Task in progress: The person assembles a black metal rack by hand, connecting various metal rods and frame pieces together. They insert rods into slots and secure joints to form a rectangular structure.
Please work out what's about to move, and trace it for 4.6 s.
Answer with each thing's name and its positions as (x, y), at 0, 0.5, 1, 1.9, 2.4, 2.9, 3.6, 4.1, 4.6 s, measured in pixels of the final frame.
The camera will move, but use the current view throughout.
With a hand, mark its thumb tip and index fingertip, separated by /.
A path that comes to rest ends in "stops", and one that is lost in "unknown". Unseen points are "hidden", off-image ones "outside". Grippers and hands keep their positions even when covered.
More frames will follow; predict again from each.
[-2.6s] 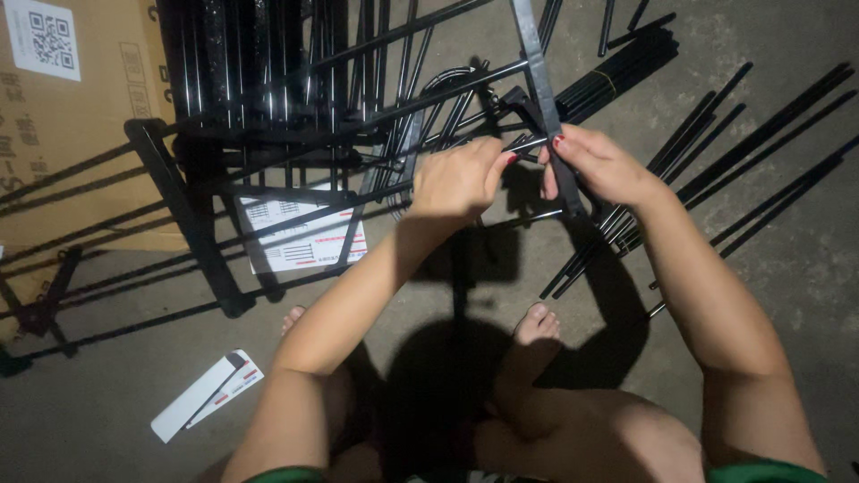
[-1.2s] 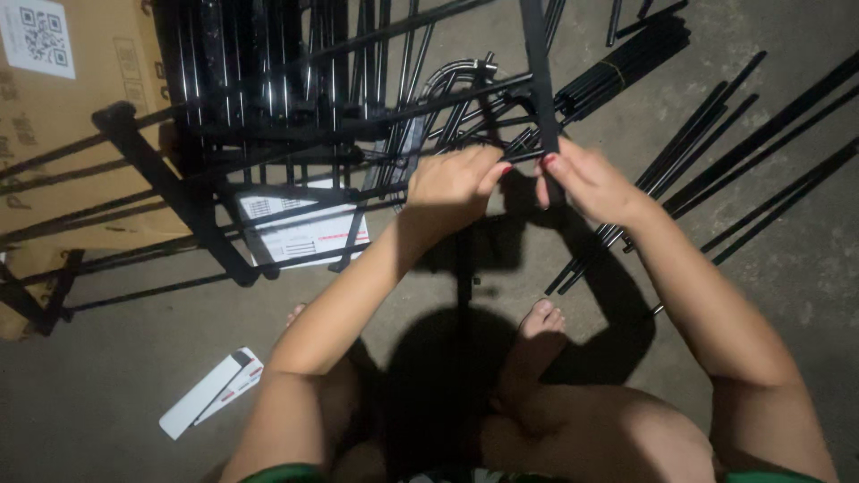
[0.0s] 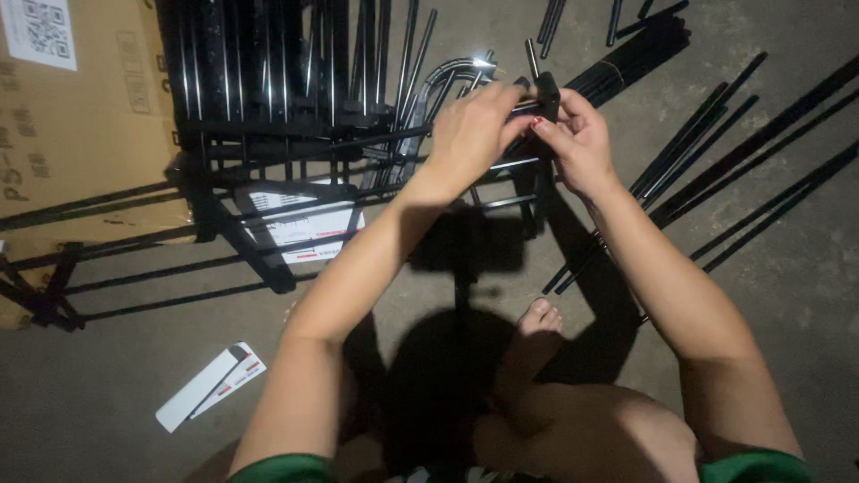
black metal rack shelf: (235, 221) (227, 229) (231, 236) (213, 209) (194, 176) (202, 138) (222, 173) (208, 176) (216, 165)
left hand: (533, 118)/(526, 90) (529, 133)/(507, 125) (525, 140)/(504, 135) (567, 20)/(547, 4) unknown
right hand: (539, 122)/(538, 93) (542, 122)/(525, 109) (537, 142)/(525, 118) (586, 129)/(546, 114) (644, 76)/(648, 28) (586, 44)/(565, 36) (571, 42)/(555, 42) (555, 94)/(577, 71) (531, 131)/(528, 116)

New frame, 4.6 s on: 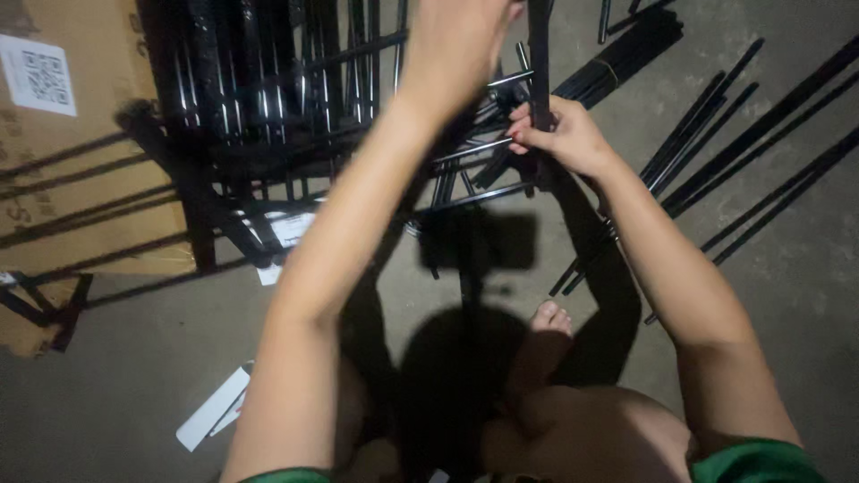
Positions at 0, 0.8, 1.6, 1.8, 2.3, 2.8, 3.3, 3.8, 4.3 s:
black metal rack shelf: (204, 188) (162, 167) (169, 88) (171, 90) (158, 86) (158, 98) (150, 100) (141, 112) (129, 114)
left hand: (520, 10)/outside (519, 118)/(508, 114) (538, 121)/(530, 111) (534, 124)/(520, 122) (528, 127)/(513, 121) (515, 103)/(499, 104) (532, 188)/(517, 170) (549, 195)/(527, 183) (546, 198)/(522, 185)
right hand: (519, 136)/(516, 121) (619, 51)/(559, 97) (635, 72)/(573, 100) (632, 86)/(576, 107) (625, 84)/(565, 112) (614, 71)/(541, 87) (561, 112)/(543, 98) (572, 106)/(546, 91) (579, 110)/(550, 97)

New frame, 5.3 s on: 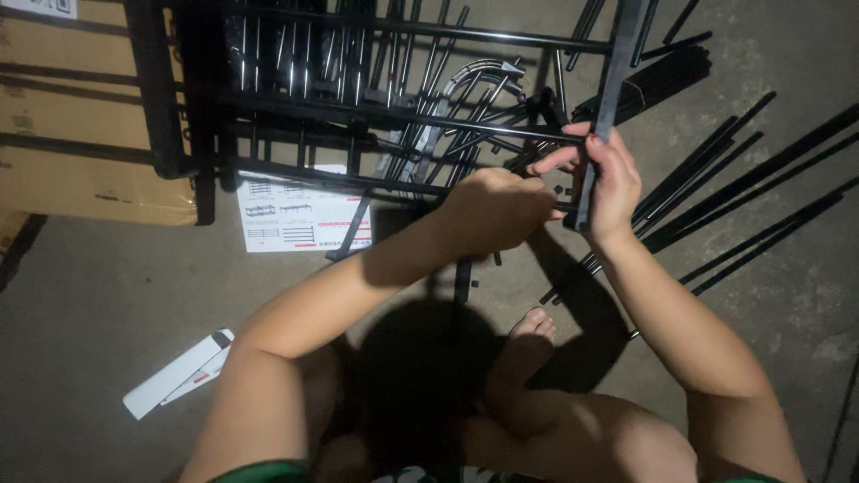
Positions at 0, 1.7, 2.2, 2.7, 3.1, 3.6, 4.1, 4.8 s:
black metal rack shelf: (158, 70) (201, 59) (204, 86) (199, 94) (192, 114) (192, 156) (178, 154) (196, 164)
left hand: (559, 215)/(538, 208) (581, 40)/(579, 24) (584, 47)/(585, 25) (583, 53)/(576, 32) (561, 105)/(550, 92) (544, 180)/(532, 168) (522, 226)/(522, 216) (184, 101)/(199, 112)
right hand: (599, 141)/(572, 128) (630, 67)/(627, 32) (615, 75)/(618, 40) (610, 82)/(611, 45) (581, 136)/(596, 95) (602, 130)/(582, 138) (587, 182)/(555, 211) (558, 139)/(535, 169)

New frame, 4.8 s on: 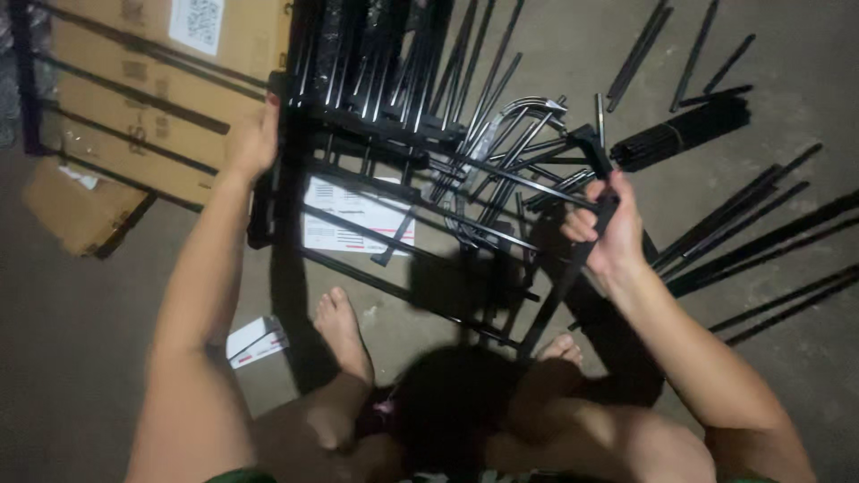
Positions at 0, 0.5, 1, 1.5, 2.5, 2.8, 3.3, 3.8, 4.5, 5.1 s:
black metal rack shelf: (271, 150) (270, 118) (220, 54) (338, 22) (448, 62) (478, 25) outside outside outside outside
right hand: (621, 167)/(592, 194) (603, 284)/(534, 273) (653, 225)/(586, 229) (807, 233)/(687, 195) outside/(798, 311) outside/(850, 325) outside outside outside outside/(807, 195)

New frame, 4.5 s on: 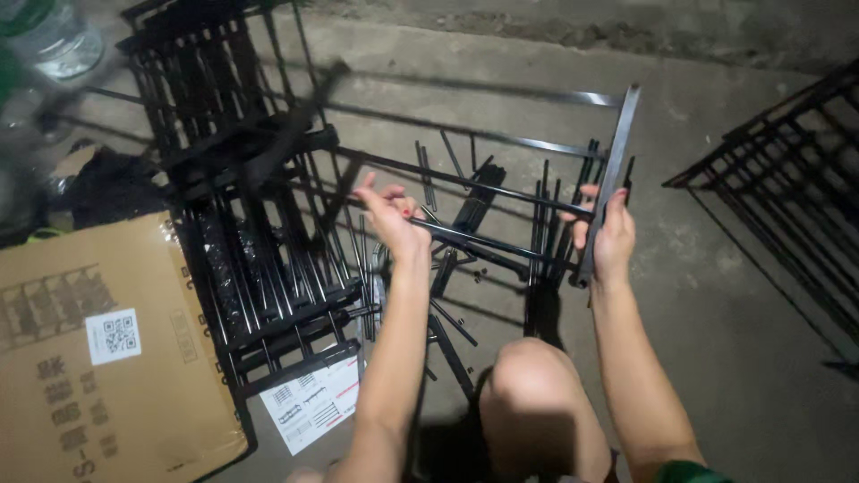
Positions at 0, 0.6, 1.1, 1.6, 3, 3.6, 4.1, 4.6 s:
black metal rack shelf: (298, 127) (272, 180) (265, 178) (279, 181) (169, 190) (211, 166) (207, 174) (211, 177)
left hand: (351, 197)/(370, 174) (497, 215)/(506, 214) (507, 211)/(510, 213) (275, 267)/(312, 240) (173, 302)/(172, 273) (223, 266)/(218, 242) (222, 275)/(217, 258) (222, 273)/(221, 255)
right hand: (624, 189)/(582, 188) (533, 198)/(511, 206) (535, 195)/(511, 203) (525, 213)/(525, 202) (648, 202)/(620, 185) (598, 184)/(613, 181) (588, 190)/(599, 177) (594, 192)/(599, 182)

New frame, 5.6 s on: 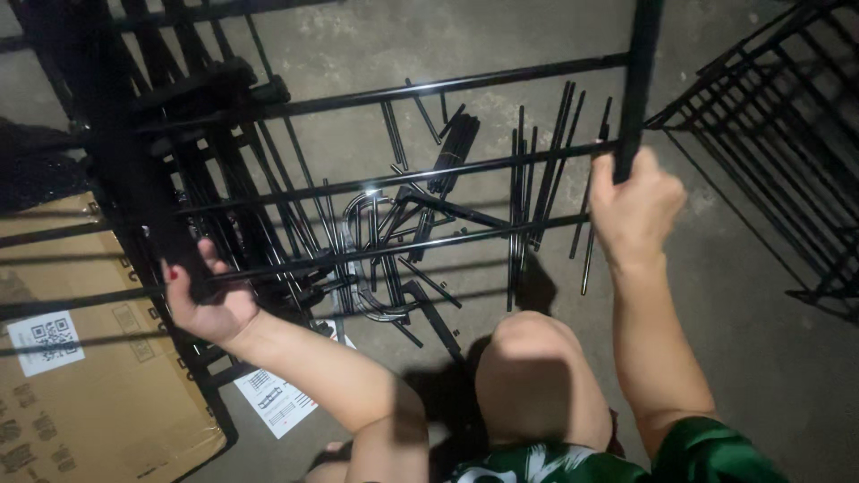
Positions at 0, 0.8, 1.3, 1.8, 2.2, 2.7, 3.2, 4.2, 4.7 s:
black metal rack shelf: (123, 154) (127, 162) (116, 167) (123, 167) (121, 182) (177, 203) (254, 180) (245, 150) (224, 169)
left hand: (172, 272)/(164, 249) (160, 280)/(151, 250) (160, 288)/(147, 253) (164, 286)/(153, 244) (156, 282)/(150, 247) (168, 296)/(185, 276) (212, 261)/(238, 234) (183, 133)/(222, 180) (139, 178)/(191, 162)
right hand: (603, 150)/(617, 165) (594, 143)/(606, 140) (596, 157)/(655, 114) (612, 147)/(633, 111) (651, 161)/(633, 162) (684, 285)/(615, 286) (693, 234)/(670, 206) (778, 353)/(650, 382) (766, 362)/(655, 356)

